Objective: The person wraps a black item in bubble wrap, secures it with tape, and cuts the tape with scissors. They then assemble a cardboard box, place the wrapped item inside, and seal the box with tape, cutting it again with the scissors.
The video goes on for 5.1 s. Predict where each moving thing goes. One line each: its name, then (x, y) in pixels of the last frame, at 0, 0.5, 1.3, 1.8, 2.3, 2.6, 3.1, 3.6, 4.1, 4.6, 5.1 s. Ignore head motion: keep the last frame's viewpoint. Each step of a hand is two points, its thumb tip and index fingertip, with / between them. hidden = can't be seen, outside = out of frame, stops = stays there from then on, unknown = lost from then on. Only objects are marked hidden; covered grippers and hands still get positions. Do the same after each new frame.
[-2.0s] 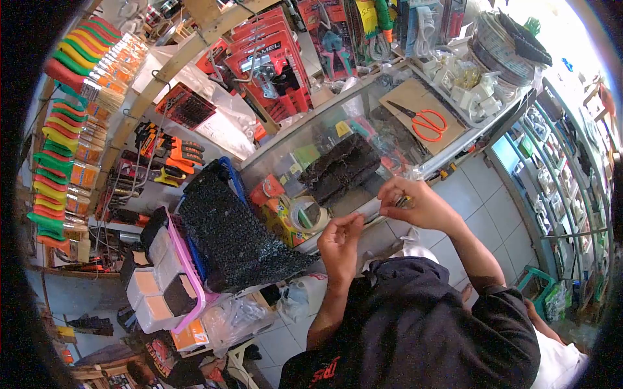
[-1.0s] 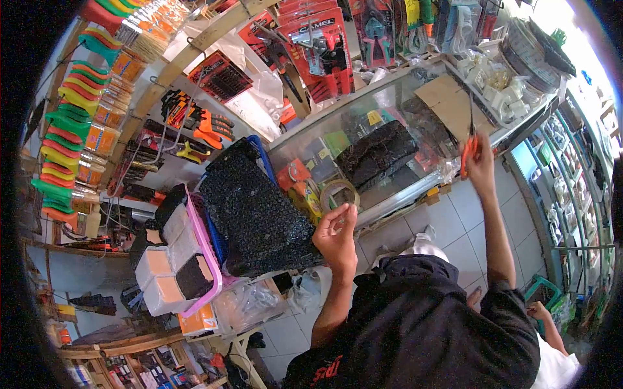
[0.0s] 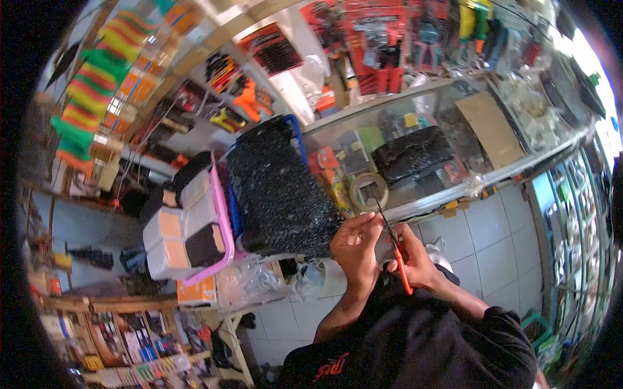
orange-handled scissors: (398, 255) (322, 299) (318, 305) (362, 275) (426, 248) (461, 229) (477, 148) (446, 156) (446, 166) (456, 159) (456, 159)
left hand: (374, 222)/(368, 215) (289, 294)/(285, 292) (295, 313)/(287, 312) (306, 283)/(296, 265) (387, 256)/(383, 250) (422, 226)/(416, 223) (444, 202)/(436, 185) (439, 221)/(432, 211) (463, 205)/(457, 192) (459, 207)/(458, 196) (456, 187)/(475, 180)
right hand: (383, 268)/(386, 235) (333, 311)/(323, 284) (338, 316)/(318, 294) (373, 292)/(363, 266) (419, 271)/(415, 245) (451, 253)/(449, 227) (479, 150)/(482, 133) (450, 151)/(450, 140) (446, 162)/(449, 151) (480, 147)/(485, 125) (499, 169)/(493, 152)

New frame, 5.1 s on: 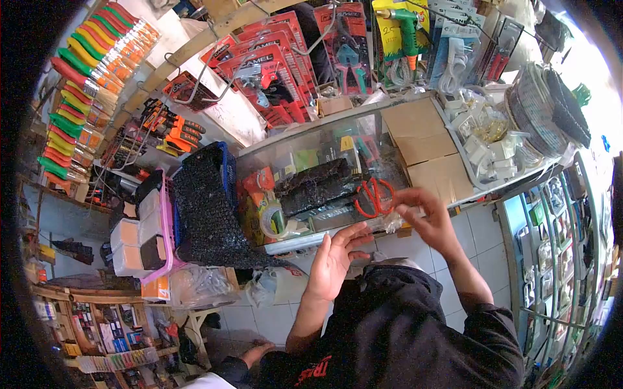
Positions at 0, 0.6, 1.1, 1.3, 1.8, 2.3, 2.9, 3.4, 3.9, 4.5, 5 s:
black bubble-wrapped package: (316, 188) (316, 188) (316, 188) (316, 188) (316, 188) (316, 188) (316, 188) (323, 185) (314, 185) (316, 176) (325, 178)
left hand: (325, 234)/(363, 224) (335, 242)/(368, 231) (348, 248)/(341, 228) (338, 240)/(335, 228) (337, 237)/(333, 222) (338, 236)/(329, 221) (317, 217)/(301, 201) (320, 190)/(311, 160) (312, 179)/(308, 169) (312, 173)/(298, 172) (308, 177)/(306, 173)
right hand: (399, 213)/(398, 192) (378, 235)/(378, 214) (365, 237)/(374, 224) (367, 229)/(376, 218) (364, 232)/(372, 220) (372, 234)/(380, 222) (379, 230)/(385, 220) (375, 238)/(378, 221) (314, 229)/(314, 213) (314, 224)/(316, 203) (330, 216)/(341, 191)

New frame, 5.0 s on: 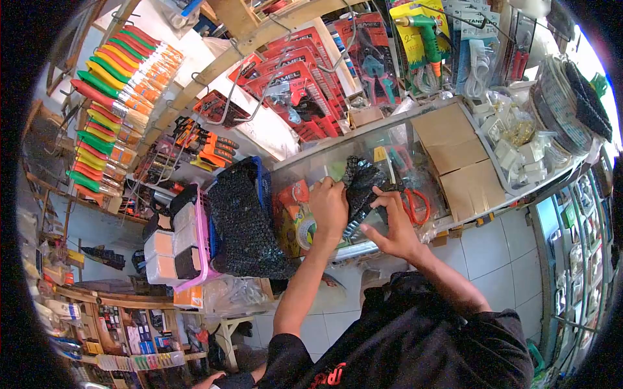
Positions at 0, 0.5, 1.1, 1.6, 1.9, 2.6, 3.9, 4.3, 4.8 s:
left hand: (342, 190)/(340, 186) (361, 211)/(355, 188) (374, 217)/(367, 187) (374, 223)/(357, 195) (375, 226)/(365, 209) (366, 223)/(340, 193) (362, 220)/(356, 197) stops
right hand: (365, 228)/(375, 204) (378, 220)/(385, 198) (389, 210)/(391, 191) (386, 208)/(380, 189) (380, 205)/(370, 193) (380, 192)/(365, 197) (386, 194)/(369, 197) (399, 204)/(390, 203) (409, 215)/(402, 214)

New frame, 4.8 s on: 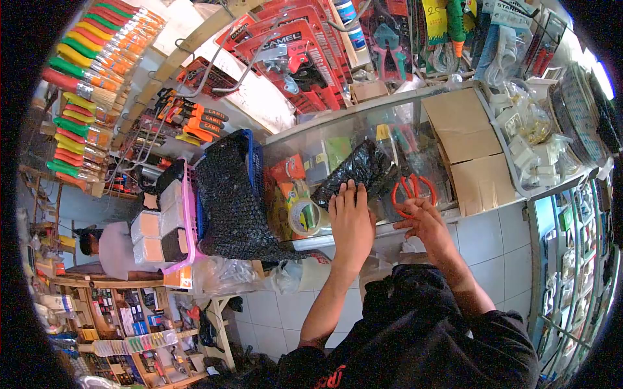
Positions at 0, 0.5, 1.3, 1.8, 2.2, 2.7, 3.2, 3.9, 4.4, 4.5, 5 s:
black bubble-wrapped package: (354, 175) (355, 175) (375, 194) (391, 227) (412, 248) (418, 234) (302, 250) (232, 240) (160, 169) (155, 166) (136, 188)
left hand: (366, 209)/(360, 184) (373, 209)/(361, 185) (353, 196)/(359, 184) (365, 232)/(383, 219) (406, 262)/(384, 230) (332, 255)/(344, 239) (260, 268)/(271, 257) (162, 288)/(166, 270) (130, 235)/(119, 223) (137, 225)/(128, 212) (144, 228)/(137, 213)
right hand: (415, 206)/(407, 203) (433, 219)/(421, 215) (441, 229)/(433, 218) (423, 249)/(434, 207) (427, 261)/(439, 210) (430, 242)/(420, 203) (290, 255)/(294, 217) (211, 243)/(220, 220) (141, 186)/(142, 155) (141, 182)/(139, 151) (133, 201)/(127, 186)

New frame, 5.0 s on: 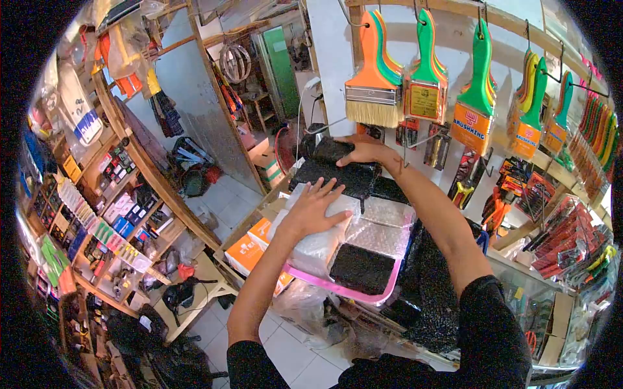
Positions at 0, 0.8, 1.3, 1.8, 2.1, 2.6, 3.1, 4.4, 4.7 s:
black bubble-wrapped package: (337, 153) (323, 151) (331, 157) (344, 156) stops
roll of clear packing tape: (488, 328) (488, 328) (488, 328) (488, 328) (488, 328) (488, 328) (489, 326) (540, 380) (537, 375)
left hand: (349, 216)/(340, 186) (346, 211)/(338, 182) (339, 232)/(333, 201) (315, 261)/(314, 221) (329, 353)/(330, 331) (455, 381)/(463, 372) (488, 345)/(496, 331) outside (520, 386)/(530, 381)
right hand: (340, 165)/(337, 140) (328, 159)/(327, 146) (322, 174)/(321, 157) (324, 192)/(317, 166) (402, 351)/(385, 327) (470, 368)/(471, 356) (512, 363)/(510, 358) unknown

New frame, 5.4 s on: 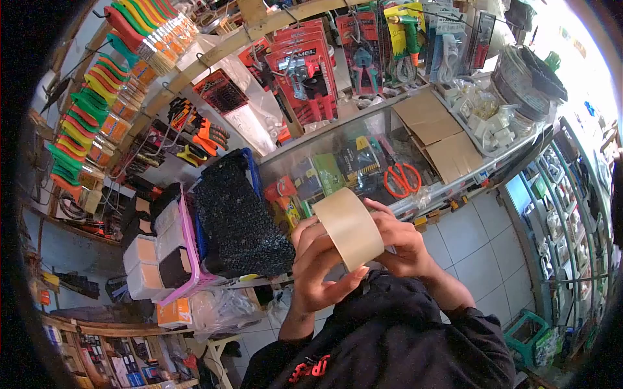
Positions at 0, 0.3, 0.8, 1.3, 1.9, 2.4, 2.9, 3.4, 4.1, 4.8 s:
roll of clear packing tape: (348, 230) (348, 229) (341, 228) (346, 222) (355, 225) (372, 223) (395, 214) (410, 195) (446, 195) (446, 194)
left hand: (368, 267)/(358, 245) (365, 264)/(353, 237) (365, 269)/(354, 246) (363, 268)/(363, 248) (374, 272)/(369, 249) (386, 269)/(384, 250) (410, 250)/(411, 232) (423, 232)/(410, 210) (448, 228)/(436, 201) (453, 234)/(439, 206)
right hand: (364, 259)/(364, 250) (365, 266)/(361, 241) (376, 252)/(362, 225) (379, 252)/(367, 218) (390, 263)/(376, 231) (405, 244)/(395, 225) (429, 243)/(415, 216) (433, 235)/(442, 208) (467, 216)/(500, 175) (466, 216)/(493, 181)

